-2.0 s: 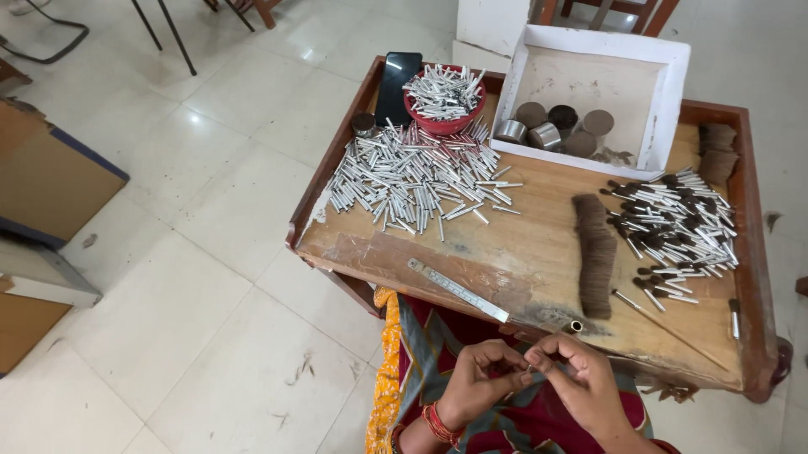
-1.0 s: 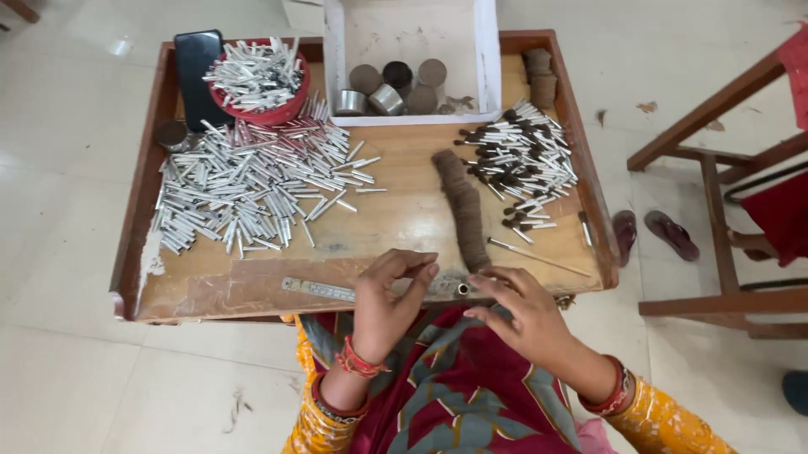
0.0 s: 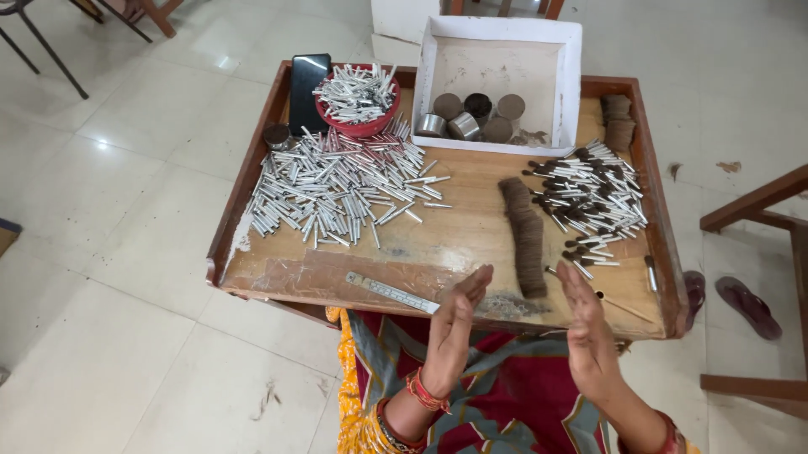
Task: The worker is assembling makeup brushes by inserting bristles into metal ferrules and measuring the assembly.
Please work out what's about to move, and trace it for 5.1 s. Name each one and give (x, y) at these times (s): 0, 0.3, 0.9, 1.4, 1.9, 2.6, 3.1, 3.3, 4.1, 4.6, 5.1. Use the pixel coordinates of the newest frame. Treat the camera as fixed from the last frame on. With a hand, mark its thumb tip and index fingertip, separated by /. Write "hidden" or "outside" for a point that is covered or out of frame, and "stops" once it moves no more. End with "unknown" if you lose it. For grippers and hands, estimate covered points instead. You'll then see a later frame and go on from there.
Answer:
tuft of brown bristles: hidden hidden hidden hidden (536, 299) (532, 316) (531, 322) (529, 336) (545, 353) (605, 329) (588, 323)
left hand: (470, 302)/(483, 278) (488, 298)/(489, 251) (527, 276)/(532, 264) (528, 280)/(533, 268) (529, 296)/(528, 280) (532, 289)/(528, 273) (503, 318)/(496, 308) (520, 342)/(519, 325) (533, 355)/(535, 360) (563, 320)/(558, 310) (567, 319)/(581, 298)
right hand: (568, 322)/(571, 272) (581, 313)/(559, 255) (563, 334)/(534, 314) (563, 327)/(542, 306) (542, 317)/(539, 308) (544, 329)/(544, 322) (545, 344)/(539, 322) (546, 356)/(542, 336) (549, 362)/(552, 343) (605, 338)/(607, 330) (601, 328)/(596, 320)

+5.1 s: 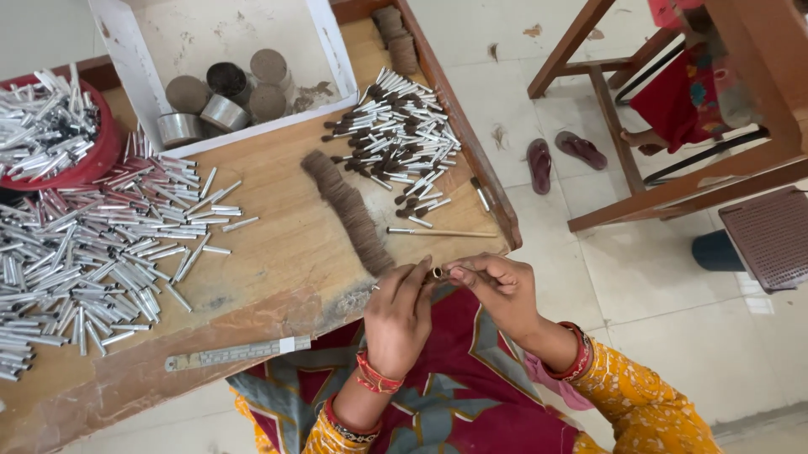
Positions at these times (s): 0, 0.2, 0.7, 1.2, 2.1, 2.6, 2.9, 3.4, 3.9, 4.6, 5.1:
small brass cup mould: (437, 274) (421, 296) (405, 320) (393, 330) (379, 304) (378, 304) (382, 306) (380, 309) (379, 304) stops
silver metal ferrule: (217, 250) (217, 250) (217, 250) (217, 250) (235, 248) (216, 263) (222, 265) stops
tuft of brown bristles: (449, 272) (434, 292) (408, 316) (397, 326) (379, 303) (377, 303) (381, 306) (378, 309) (377, 305) (381, 302) (392, 346)
left hand: (427, 286)/(428, 261) (412, 307)/(410, 290) (400, 330)/(392, 315) (396, 339)/(375, 314) (221, 253)/(220, 255) (246, 283)/(233, 267) (349, 329)/(336, 320) (384, 321)/(363, 309) (376, 317)/(365, 307) (382, 323)/(365, 311) (381, 351)/(397, 345)
right hand: (462, 271)/(456, 266) (446, 293)/(438, 287) (419, 332)/(409, 300) (409, 352)/(391, 319) (386, 315)/(375, 298) (382, 312)/(370, 297) (383, 315)/(371, 298) (399, 319)/(375, 298) (392, 327)/(368, 293) (391, 302)/(384, 296) (410, 343)/(400, 334)

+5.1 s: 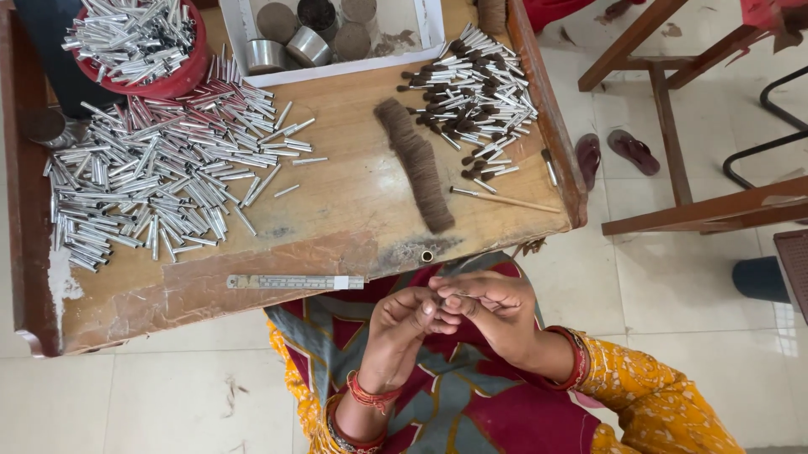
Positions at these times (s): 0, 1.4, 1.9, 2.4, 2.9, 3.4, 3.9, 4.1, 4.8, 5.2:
silver metal ferrule: (287, 190) (287, 190) (293, 193) (421, 306) (432, 310) (411, 318) (408, 317) (412, 320) (402, 308) (413, 311)
tuft of brown bristles: (439, 300) (434, 312) (447, 300) (435, 309) (440, 312) (427, 308) (425, 295) (429, 299) (422, 306) (425, 309)
left hand: (427, 303)/(443, 301) (432, 314)/(437, 312) (291, 196)/(282, 190) (412, 300)/(409, 295) (419, 303)/(418, 301) (402, 307)/(396, 303) (396, 307)/(396, 308) (402, 309)/(404, 310) (394, 306)/(389, 301) (403, 308)/(400, 305)
right hand: (458, 300)/(449, 290) (450, 321)/(440, 308) (461, 302)/(449, 290) (456, 303)/(447, 295) (454, 311)/(446, 302) (442, 297)/(432, 285) (436, 284)/(411, 278) (438, 285)/(413, 278) (428, 327)/(417, 284) (437, 324)/(422, 302)

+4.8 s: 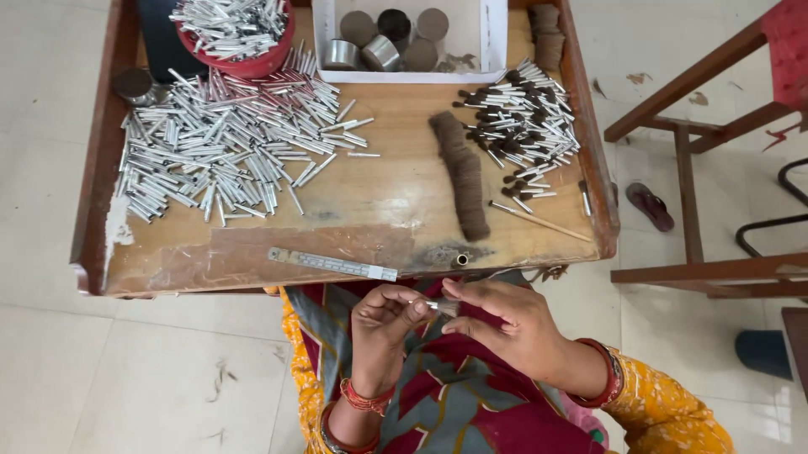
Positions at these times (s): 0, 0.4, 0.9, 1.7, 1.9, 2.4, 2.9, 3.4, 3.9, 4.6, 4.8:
thin wooden stick with metal tip: (540, 222) (540, 222) (540, 222) (533, 222) (532, 222) (497, 293) (507, 288) (553, 244) stops
silver metal ferrule: (429, 304) (441, 307) (444, 303) (431, 283) (424, 274) (432, 271) (431, 270) (461, 281) (466, 283) (450, 293) (435, 297)
tuft of brown bristles: (447, 308) (452, 310) (453, 306) (441, 288) (435, 278) (443, 279) (450, 279) (458, 280) (466, 283) (452, 292) (439, 295)
left hand: (420, 303)/(416, 297) (429, 306)/(427, 302) (432, 305)/(430, 302) (423, 290)/(422, 279) (416, 280)/(413, 270) (426, 278)/(425, 270) (434, 282)/(426, 272) (457, 297)/(449, 286) (462, 303)/(459, 290) (449, 313)/(440, 300) (435, 320)/(427, 318)
right hand: (453, 326)/(451, 282) (462, 325)/(453, 299) (453, 335)/(458, 294) (528, 237)/(527, 216) (523, 230)/(528, 219) (493, 302)/(478, 286) (501, 291)/(490, 276) (471, 285)/(472, 269) (464, 286)/(469, 282) (456, 306)/(462, 293) (442, 308)/(445, 300)

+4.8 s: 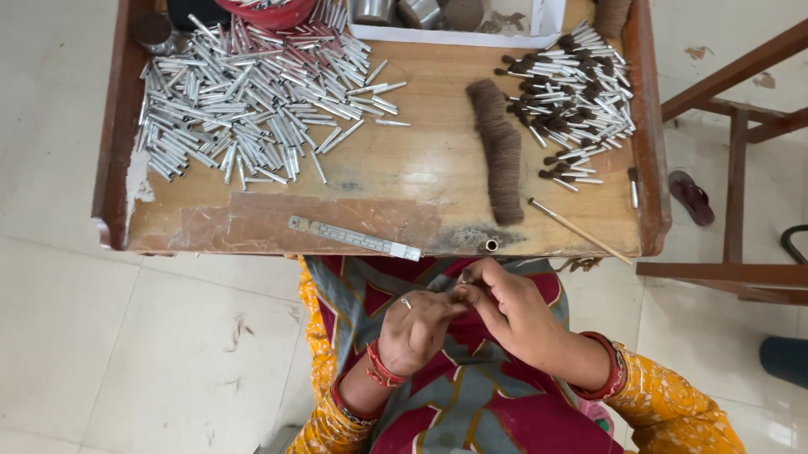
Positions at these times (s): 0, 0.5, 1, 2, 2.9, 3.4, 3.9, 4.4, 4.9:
silver metal ferrule: (460, 285) (423, 260) (422, 261) hidden hidden hidden hidden hidden hidden
tuft of brown bristles: (461, 280) (412, 258) (410, 258) hidden hidden hidden hidden hidden hidden
tuft of brown bristles: hidden hidden hidden hidden (519, 242) (514, 248) (515, 256) (505, 289) (500, 299)
left hand: (454, 306)/(447, 304) (384, 263)/(380, 242) (384, 261)/(380, 242) (510, 219)/(515, 212) (511, 237)/(508, 214) (523, 219)/(516, 197) (458, 253)/(447, 245) (497, 294)/(497, 292) (497, 300)/(501, 302)
right hand: (462, 294)/(466, 286) (444, 278)/(428, 260) (436, 281)/(423, 264) (548, 242)/(525, 226) (526, 258)/(523, 248) (527, 263)/(525, 255) (525, 277)/(518, 255) (515, 304)/(517, 288) (521, 309)/(510, 296)

